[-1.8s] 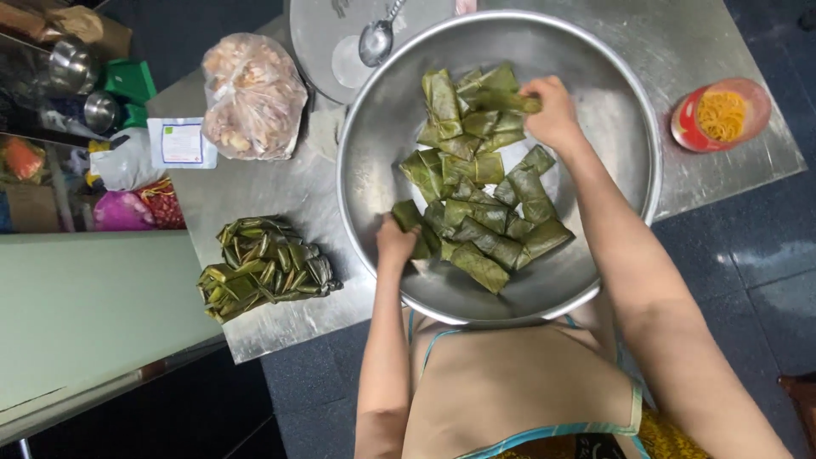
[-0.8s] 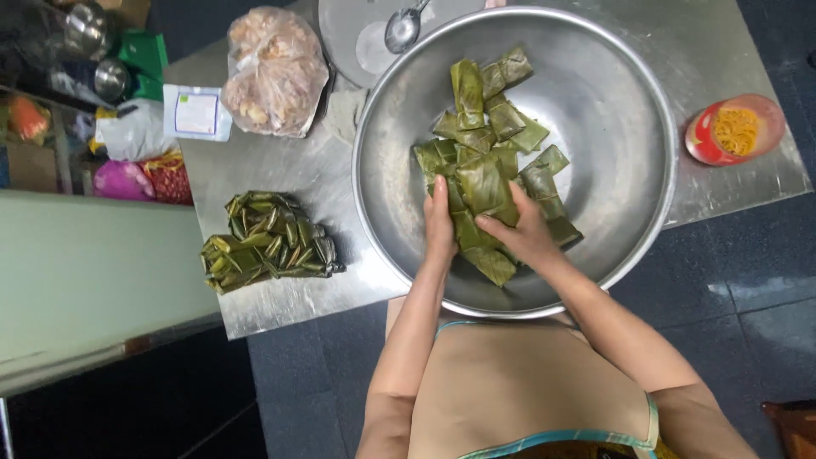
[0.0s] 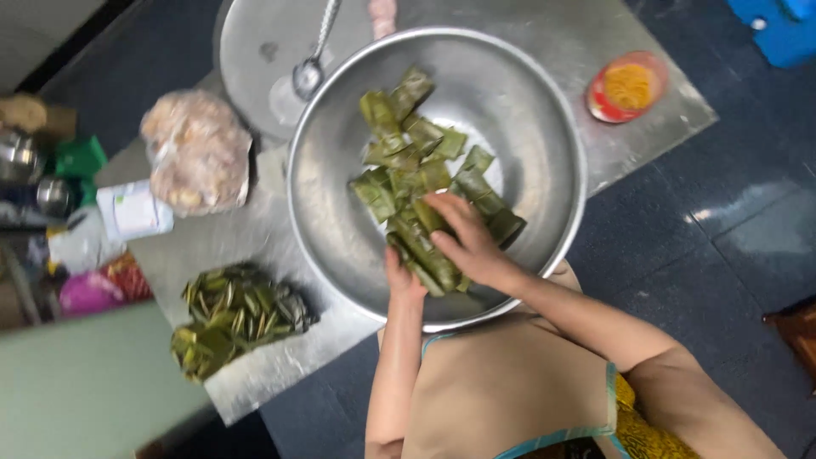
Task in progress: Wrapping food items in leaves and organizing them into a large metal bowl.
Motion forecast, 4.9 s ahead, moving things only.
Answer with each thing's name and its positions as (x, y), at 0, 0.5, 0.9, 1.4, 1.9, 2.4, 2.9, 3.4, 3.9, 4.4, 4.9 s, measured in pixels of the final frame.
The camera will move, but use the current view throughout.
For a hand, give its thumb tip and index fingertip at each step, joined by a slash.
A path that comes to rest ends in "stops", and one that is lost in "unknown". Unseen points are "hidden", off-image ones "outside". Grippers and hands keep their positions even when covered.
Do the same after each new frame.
bundle of leaf-wrapped parcels: (426, 247) (391, 272) (384, 264) (417, 269) (467, 337) (472, 328) (402, 294) (400, 289) (397, 279) (381, 283) (396, 292)
green leaf-wrapped parcel: (436, 229) (400, 257) (394, 248) hidden hidden hidden hidden hidden hidden hidden hidden
green leaf-wrapped parcel: (381, 120) (376, 120) (395, 114) (473, 276) (467, 334) (470, 326) (394, 302) (394, 294) (386, 286) (370, 291) (384, 301)
yellow rubber band: hidden hidden hidden hidden hidden hidden hidden (639, 83) (548, 161) (433, 260) (441, 258)
left hand: (406, 232)/(440, 216) (345, 279)/(392, 231) (345, 266)/(377, 237) (400, 275)/(409, 251) (463, 328)/(466, 290) (465, 341)/(459, 304) (396, 314)/(404, 290) (394, 305)/(398, 283) (379, 304)/(399, 237) (359, 315)/(400, 256) (368, 326)/(415, 255)
right hand: (434, 234)/(425, 198) (389, 148)/(393, 121) (389, 140)/(390, 115) (472, 286)/(437, 260) (441, 347)/(404, 317) (437, 319)/(425, 302) (621, 86)/(612, 74) (635, 79)/(643, 78) (506, 169)/(505, 126) (453, 223)/(442, 165) (464, 252)/(463, 138)

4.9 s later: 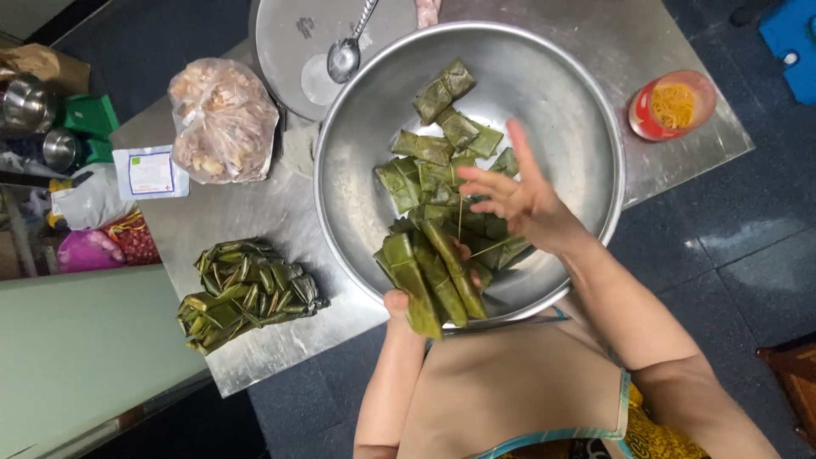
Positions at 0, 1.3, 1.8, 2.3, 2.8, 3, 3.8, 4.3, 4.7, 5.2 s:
bundle of leaf-wrapped parcels: (430, 274) (439, 248) (430, 249) (416, 241) (414, 246) (410, 247) (413, 237) (414, 234) (411, 230) (406, 224)
green leaf-wrapped parcel: (442, 91) (442, 91) (451, 110) stops
green leaf-wrapped parcel: hidden (451, 256) (451, 256) (451, 256) (436, 279) (430, 265) (415, 251) (419, 246) hidden hidden
yellow rubber band: (482, 245) hidden (429, 246) (419, 234) (412, 238) (400, 239) (412, 236) (410, 225) (410, 226) hidden
left hand: (399, 304)/(452, 239) (439, 255)/(418, 231) (426, 245)/(375, 221) (411, 240)/(413, 229) (402, 244)/(401, 243) (396, 242)/(398, 238) (400, 228)/(400, 223) (397, 228)/(398, 226) (402, 226)/(403, 221) (398, 234)/(402, 231)
right hand: (511, 240)/(518, 125) (450, 142)/(462, 99) (488, 122)/(472, 110) (491, 187)/(475, 178) (452, 273)/(435, 257) (441, 258)/(429, 239) (432, 249)/(436, 245) (440, 247)/(449, 247) (420, 241)/(425, 238) (414, 258)/(414, 246)

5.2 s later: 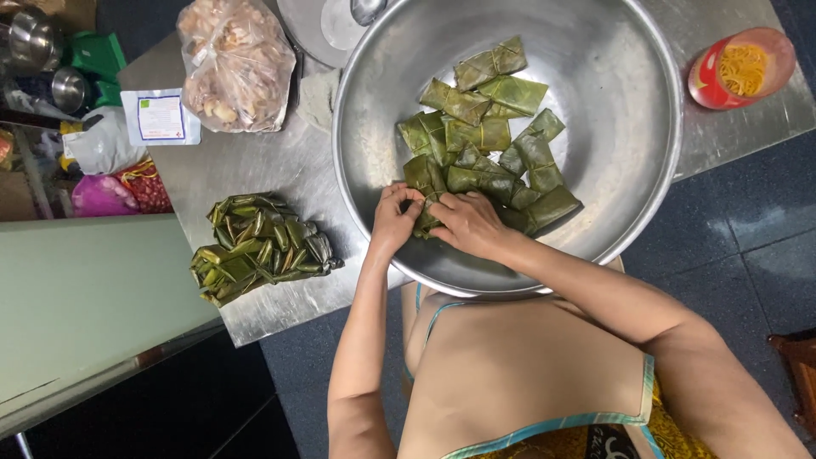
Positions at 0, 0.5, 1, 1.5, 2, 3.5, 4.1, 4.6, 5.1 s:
bundle of leaf-wrapped parcels: (427, 191) (422, 196) (422, 197) (429, 197) (489, 187) (488, 196) (499, 177) (494, 156) (490, 157)
green leaf-wrapped parcel: (490, 62) (482, 70) (529, 93) (473, 178) (529, 170) (509, 187) hidden hidden hidden
left hand: (418, 201)/(422, 198) (428, 203)/(388, 177) (436, 203)/(391, 168) (433, 217)/(397, 174) (475, 193)/(474, 153) (486, 178)/(490, 177) (501, 184)/(501, 178) (496, 195)/(493, 179) (496, 176)/(492, 169)
right hand: (433, 228)/(434, 216) (503, 79)/(488, 44) (549, 81)/(529, 95) (475, 182)/(486, 169) (527, 177)/(521, 164) (499, 194)/(510, 167) (504, 182)/(506, 154) (505, 99)/(504, 76) (468, 104)/(452, 74)

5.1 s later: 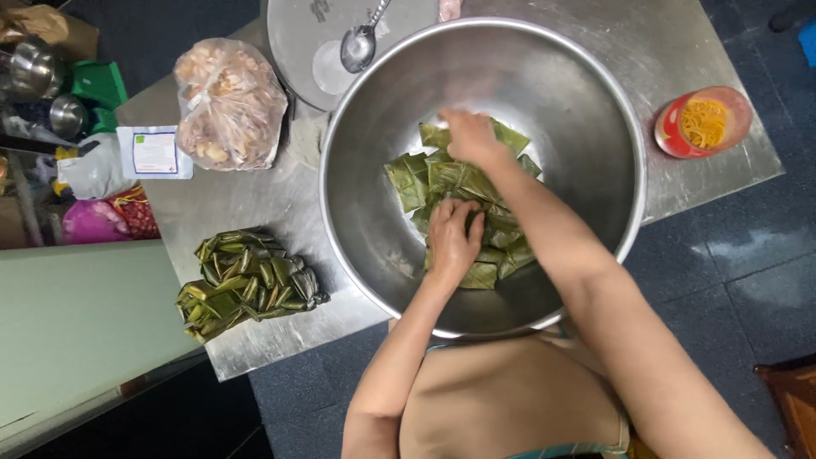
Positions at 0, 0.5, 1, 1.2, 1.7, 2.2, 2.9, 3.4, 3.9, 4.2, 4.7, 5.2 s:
bundle of leaf-wrapped parcels: (474, 198) (497, 200) (491, 203) (491, 204) (493, 208) (493, 210) (496, 206) (497, 197) (502, 197) (502, 198) (493, 192) (484, 197)
green leaf-wrapped parcel: (446, 135) (556, 166) (559, 185) (559, 188) (561, 194) (552, 210) (523, 189) (520, 177) hidden hidden hidden hidden
green leaf-wrapped parcel: (516, 259) (516, 259) (516, 259) (516, 259) (516, 259) (516, 259) (516, 259) (516, 259) (520, 258) (520, 256) (515, 227) (504, 201)
left hand: (480, 216)/(476, 209) (507, 185)/(496, 191) (491, 207)/(496, 212) (490, 206)/(494, 209) (509, 185)/(497, 180) (493, 180)/(496, 183) (501, 182)/(500, 177) (503, 195)/(499, 195) (487, 206)/(481, 206) (492, 209)/(489, 212) (486, 214)/(481, 213) (484, 219)/(483, 212)
right hand: (454, 144)/(439, 117) (567, 169)/(566, 142) (562, 201)/(568, 168) (561, 205)/(568, 171) (564, 206)/(569, 177) (559, 212)/(551, 190) (514, 189)/(510, 175) (512, 174)/(513, 171) (529, 250)/(529, 245) (541, 264)/(541, 248) (530, 242)/(537, 209) (498, 223)/(501, 198)

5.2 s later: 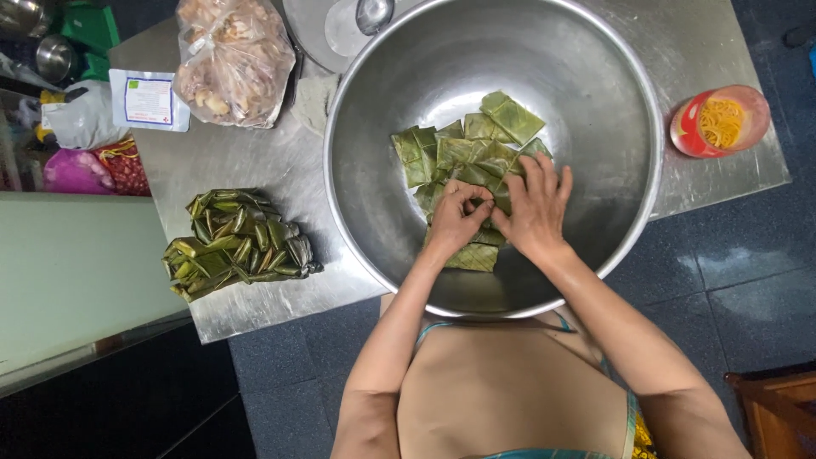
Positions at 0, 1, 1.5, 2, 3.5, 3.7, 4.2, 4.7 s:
bundle of leaf-wrapped parcels: (491, 179) (572, 196) (497, 255) (454, 275) (461, 232) (450, 254) (451, 250) (455, 223)
left hand: (490, 202)/(489, 194) (498, 179)/(493, 125) (432, 181)/(477, 168) (432, 186)/(468, 177) (439, 179)/(474, 172) (443, 180)/(476, 175) (444, 183)/(474, 179) (429, 180)/(462, 174)
right hand: (502, 208)/(508, 181) (522, 208)/(540, 148) (499, 292)/(577, 189) (438, 265)/(431, 192) (497, 223)/(500, 197) (491, 203)/(507, 198) (479, 226)/(506, 199) (501, 222)/(527, 178)

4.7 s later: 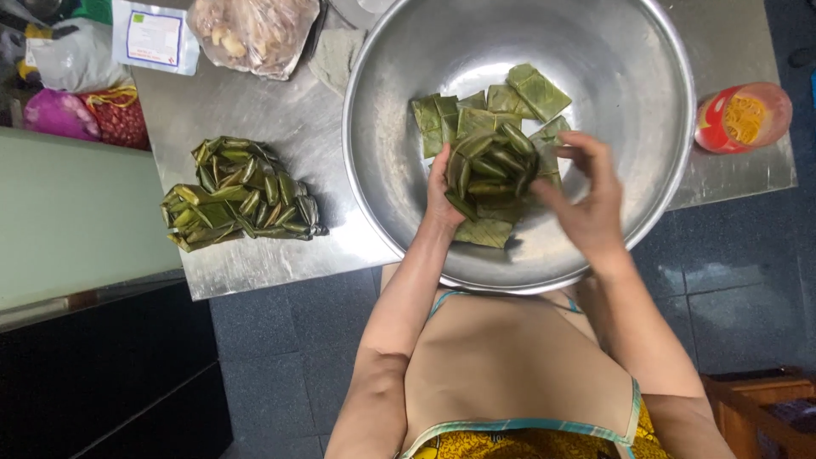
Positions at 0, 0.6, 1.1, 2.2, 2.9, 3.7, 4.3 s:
bundle of leaf-wrapped parcels: (491, 170) (411, 133) (442, 125) (584, 156) (584, 156) (584, 156) (528, 158)
green leaf-wrapped parcel: (546, 159) (542, 167) (543, 156) (557, 173) (541, 193) (537, 185) (590, 176)
left hand: (447, 144)/(480, 142) (375, 126)/(419, 121) (378, 135)/(413, 129) (517, 165)/(512, 145) (523, 181)/(523, 168) (506, 190)/(500, 154) (488, 184)/(478, 182)
right hand: (526, 183)/(560, 138) (486, 196)/(497, 174) (560, 173)/(561, 145) (580, 188)/(581, 158) (568, 199)/(558, 183) (562, 189)/(564, 154) (609, 184)/(624, 170)

